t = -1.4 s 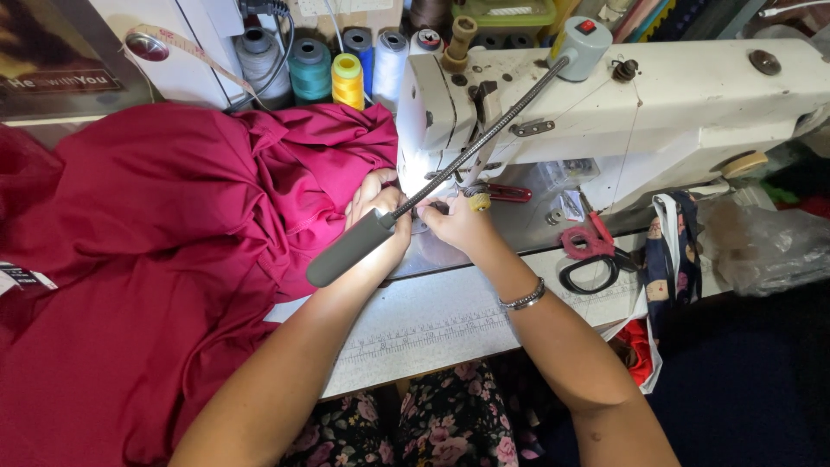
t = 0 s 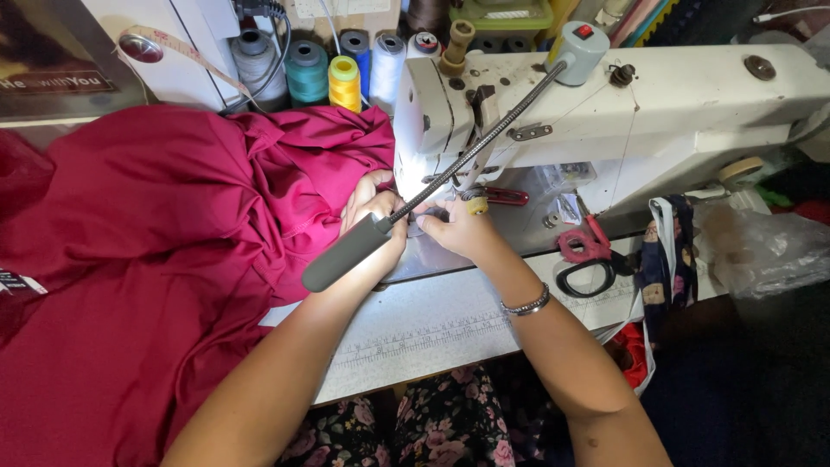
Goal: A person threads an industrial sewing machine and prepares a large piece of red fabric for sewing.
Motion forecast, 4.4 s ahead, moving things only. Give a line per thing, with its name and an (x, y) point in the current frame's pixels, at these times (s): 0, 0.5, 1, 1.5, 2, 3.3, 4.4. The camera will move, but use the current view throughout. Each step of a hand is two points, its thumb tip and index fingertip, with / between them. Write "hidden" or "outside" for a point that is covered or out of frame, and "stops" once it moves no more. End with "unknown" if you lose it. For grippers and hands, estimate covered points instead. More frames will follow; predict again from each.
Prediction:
left hand: (398, 214)/(402, 218) (405, 214)/(406, 217) (414, 221)/(406, 221) (406, 215)/(406, 217) stops
right hand: (419, 217)/(418, 210) (405, 211)/(412, 209) (407, 208)/(409, 209) (409, 209)/(414, 205) (409, 197)/(425, 175) (413, 198)/(427, 180) (407, 203)/(424, 179)

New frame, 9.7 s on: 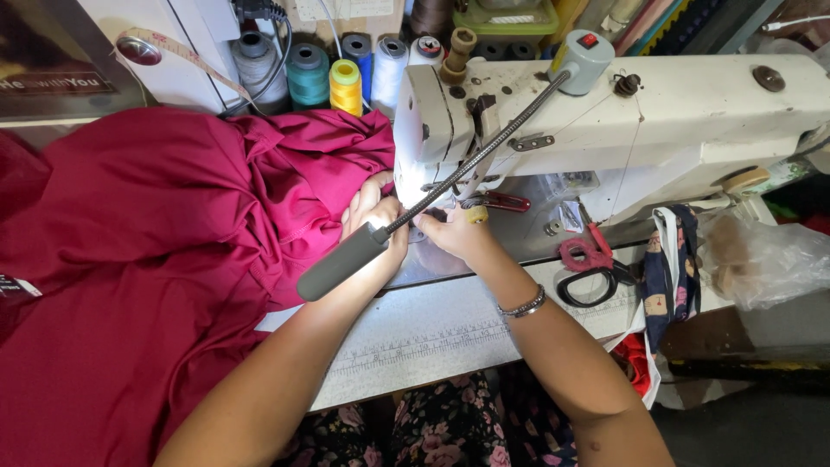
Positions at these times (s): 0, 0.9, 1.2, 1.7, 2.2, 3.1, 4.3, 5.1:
thin red sewing thread: (414, 219) (413, 218) (414, 218) (417, 220) (415, 220) (417, 220) (413, 219) (430, 211)
right hand: (408, 201)/(422, 192) (408, 199)/(419, 194) (408, 200)/(418, 195) (421, 209)/(425, 191) (411, 208)/(413, 204) (414, 205)/(427, 189) (403, 199)/(417, 198) (440, 218)/(446, 213)

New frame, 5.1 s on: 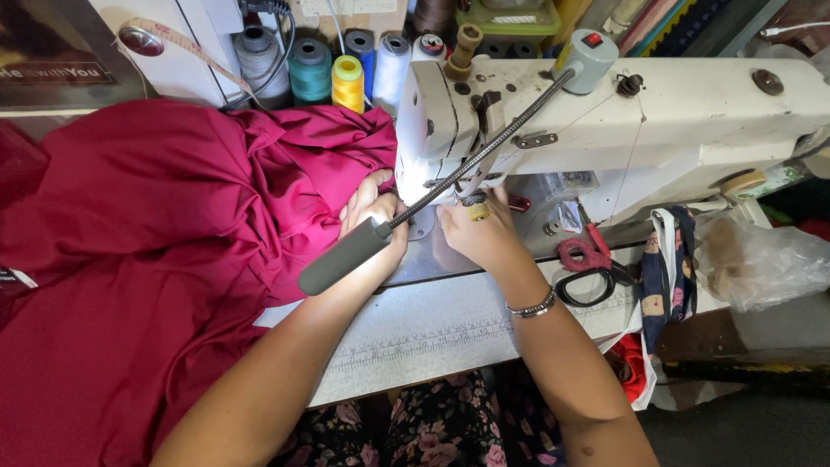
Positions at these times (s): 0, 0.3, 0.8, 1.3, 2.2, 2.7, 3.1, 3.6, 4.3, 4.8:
thin red sewing thread: (431, 209) (430, 208) (424, 208) (415, 218) stops
right hand: (441, 216)/(446, 211) (444, 214)/(443, 204) (428, 203)/(453, 179) (405, 207)/(422, 208) (408, 210)/(421, 212) (405, 209)/(418, 208) (405, 203)/(416, 205) (407, 203)/(416, 198) (416, 214)/(429, 219) (409, 204)/(428, 216)

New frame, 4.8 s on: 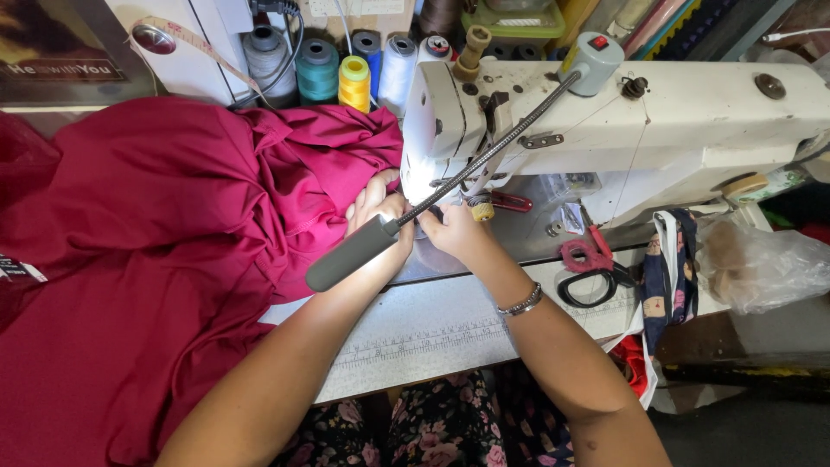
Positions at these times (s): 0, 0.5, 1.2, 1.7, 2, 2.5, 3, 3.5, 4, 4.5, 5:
right hand: (413, 204)/(431, 216) (413, 203)/(433, 215) (418, 207)/(436, 217) (418, 202)/(438, 213) (409, 205)/(421, 208) (410, 207)/(422, 204) (415, 199)/(427, 190) (422, 205)/(427, 199) (418, 205)/(425, 199) (420, 211)/(424, 209) (416, 211)/(417, 210)

